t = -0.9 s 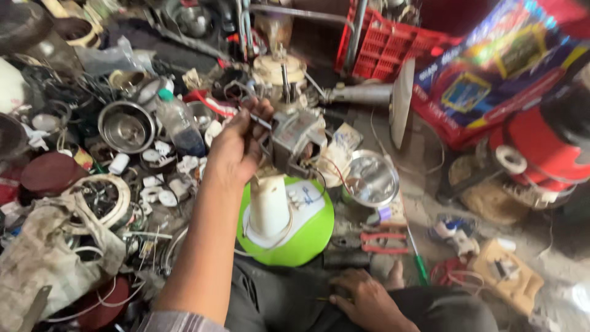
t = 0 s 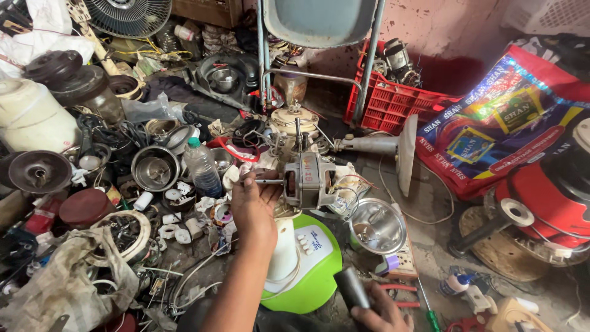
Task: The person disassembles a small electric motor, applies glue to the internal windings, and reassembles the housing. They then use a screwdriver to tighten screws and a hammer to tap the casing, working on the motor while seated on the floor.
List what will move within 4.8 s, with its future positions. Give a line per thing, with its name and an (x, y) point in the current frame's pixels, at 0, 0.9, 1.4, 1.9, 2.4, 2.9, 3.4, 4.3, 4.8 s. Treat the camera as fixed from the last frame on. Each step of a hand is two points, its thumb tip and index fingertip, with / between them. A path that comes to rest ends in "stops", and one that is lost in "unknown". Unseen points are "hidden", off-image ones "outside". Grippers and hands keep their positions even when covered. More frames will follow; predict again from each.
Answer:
grey metal fan motor with shaft: (309, 181) (305, 169) (296, 182) (266, 190) (264, 194) (267, 192) (270, 192) (278, 175) (294, 185)
short dark metal pipe: (353, 291) (315, 208) (419, 223) (369, 230) (369, 217) (376, 233) (388, 215) (337, 200) (380, 215)
left hand: (249, 178)/(255, 171) (253, 177)/(255, 166) (253, 155)/(261, 151) (262, 143)/(270, 145) (263, 146)/(273, 146) (265, 145)/(274, 146) (267, 147)/(277, 148) (256, 146)/(267, 143) (253, 154)/(258, 154)
right hand: (356, 308)/(359, 277) (325, 227)/(348, 187) (387, 229)/(407, 218) (332, 233)/(355, 221) (351, 238)/(346, 213) (364, 251)/(351, 225) (362, 242)/(374, 216) (332, 217)/(343, 201) (356, 227)/(367, 215)

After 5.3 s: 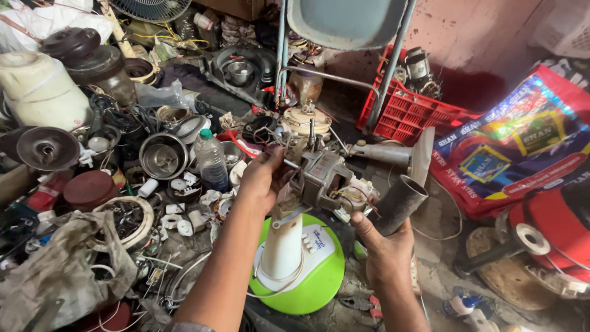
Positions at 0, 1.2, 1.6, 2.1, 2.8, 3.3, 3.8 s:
short dark metal pipe: (397, 206) (397, 200) (396, 191) (395, 190) (396, 189) (394, 189) (391, 193)
left hand: (277, 148)/(283, 148) (281, 154)/(280, 164) (275, 157)/(279, 158) (274, 157)/(278, 157) (268, 159)/(272, 161) (268, 160)/(273, 158) (266, 165)/(268, 161)
right hand: (357, 216)/(375, 199) (371, 209)/(375, 201) (371, 205)/(373, 191) (370, 203)/(374, 191) (371, 203)/(373, 194) (370, 204)/(371, 193) (364, 208)/(370, 196)

